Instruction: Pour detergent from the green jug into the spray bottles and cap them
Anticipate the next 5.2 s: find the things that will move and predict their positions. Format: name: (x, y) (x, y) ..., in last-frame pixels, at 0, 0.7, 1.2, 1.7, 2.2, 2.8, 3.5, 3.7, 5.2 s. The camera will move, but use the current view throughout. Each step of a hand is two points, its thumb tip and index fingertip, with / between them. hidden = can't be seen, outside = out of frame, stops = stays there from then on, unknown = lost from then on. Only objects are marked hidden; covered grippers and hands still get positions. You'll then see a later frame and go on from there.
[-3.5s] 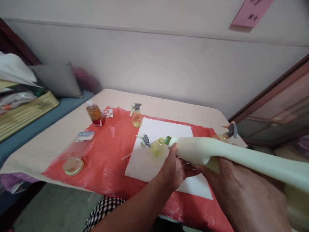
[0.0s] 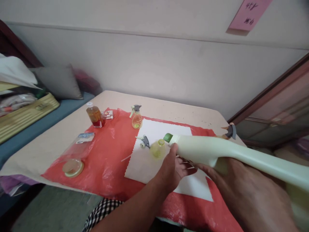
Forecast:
pale green detergent jug: (244, 161) (198, 136) (192, 137) stops
yellow translucent spray bottle: (157, 150) (157, 150) (157, 150) (157, 149) (157, 151) (156, 150) (165, 148) (163, 153) (161, 160)
grey trigger spray head with tube: (145, 142) (145, 142) (145, 142) (146, 139) (138, 118) (143, 120) (158, 125) (158, 124) (152, 125)
left hand: (173, 141)/(189, 148) (140, 124)/(143, 125) (145, 133)/(145, 134) (144, 147)/(148, 146) (140, 123)/(131, 116) (149, 127)/(136, 118) (160, 134)/(153, 124) (158, 133)/(153, 123) (155, 130)/(155, 130)
right hand: (205, 160)/(213, 149) (202, 139)/(205, 134) (186, 149)/(197, 143) (153, 157)/(164, 142) (153, 158)/(160, 144) (153, 158)/(159, 143) (160, 155)/(169, 140) (161, 156)/(165, 143) (168, 150)/(154, 153)

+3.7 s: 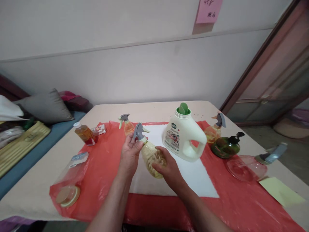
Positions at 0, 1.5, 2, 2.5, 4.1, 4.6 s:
yellow translucent spray bottle: (154, 160) (151, 168) (150, 174) (190, 185) (210, 140) (210, 140)
grey trigger spray head with tube: (139, 133) (136, 135) (135, 136) (163, 134) (217, 125) (217, 125)
left hand: (144, 141)/(139, 132) (141, 139)/(142, 138) (140, 142)/(141, 140) (154, 152)/(157, 146) (134, 138)/(133, 138) (125, 116)/(122, 114)
right hand: (153, 163)/(156, 149) (158, 156)/(146, 162) (157, 163)/(143, 168) (197, 169)/(169, 157) (215, 138)/(231, 133) (202, 148)/(205, 139)

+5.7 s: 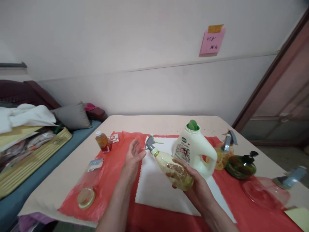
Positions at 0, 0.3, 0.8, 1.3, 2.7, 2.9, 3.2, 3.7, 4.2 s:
pale green detergent jug: (194, 150) (194, 150) (194, 150) (194, 150) (194, 150) (194, 149) (193, 150) (233, 178) (232, 182)
yellow translucent spray bottle: (174, 171) (176, 174) (178, 176) (190, 166) (159, 162) (159, 164) (157, 166) stops
grey trigger spray head with tube: (151, 144) (149, 153) (148, 156) (126, 147) (141, 162) stops
left hand: (142, 149)/(136, 141) (145, 150)/(143, 144) (140, 152)/(140, 139) (130, 146)/(128, 143) (161, 168)/(156, 158) (160, 172)/(157, 158) (153, 153)/(147, 145) (181, 164)/(177, 157) (173, 159)/(182, 162)
right hand: (185, 165)/(176, 159) (185, 171)/(177, 160) (188, 169)/(177, 162) (199, 161)/(189, 156) (193, 160)/(200, 151) (190, 155)/(198, 149) (189, 152)/(197, 147) (192, 172)/(207, 162) (197, 183)/(205, 168)

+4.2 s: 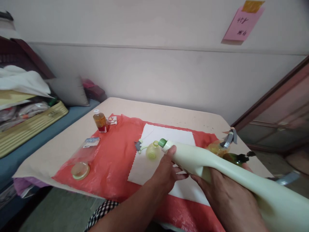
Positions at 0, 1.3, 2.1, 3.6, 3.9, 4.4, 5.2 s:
pale green detergent jug: (232, 175) (232, 173) (228, 170) (227, 164) stops
left hand: (173, 146)/(181, 151) (168, 143)/(181, 147) (168, 143)/(181, 147) (167, 143)/(181, 146) (167, 142)/(182, 145) stops
right hand: (197, 172)/(206, 159) (194, 167)/(197, 148) (185, 164)/(198, 151) (182, 162)/(195, 147) (182, 161)/(194, 148) stops

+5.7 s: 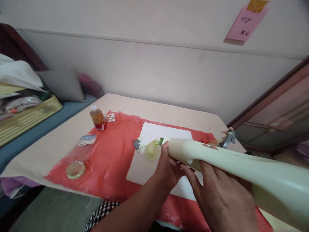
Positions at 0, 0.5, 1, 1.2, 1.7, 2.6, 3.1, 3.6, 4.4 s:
pale green detergent jug: (238, 166) (235, 166) (234, 165) (234, 165) (232, 164) (228, 161) (227, 161) (226, 161) (223, 159)
right hand: (185, 164)/(199, 150) (183, 164)/(197, 149) (184, 164)/(197, 147) (184, 164)/(197, 148) (183, 163)/(196, 146) (180, 165)/(192, 148) (179, 165)/(192, 147) (178, 166)/(190, 147) (178, 165)/(189, 147)

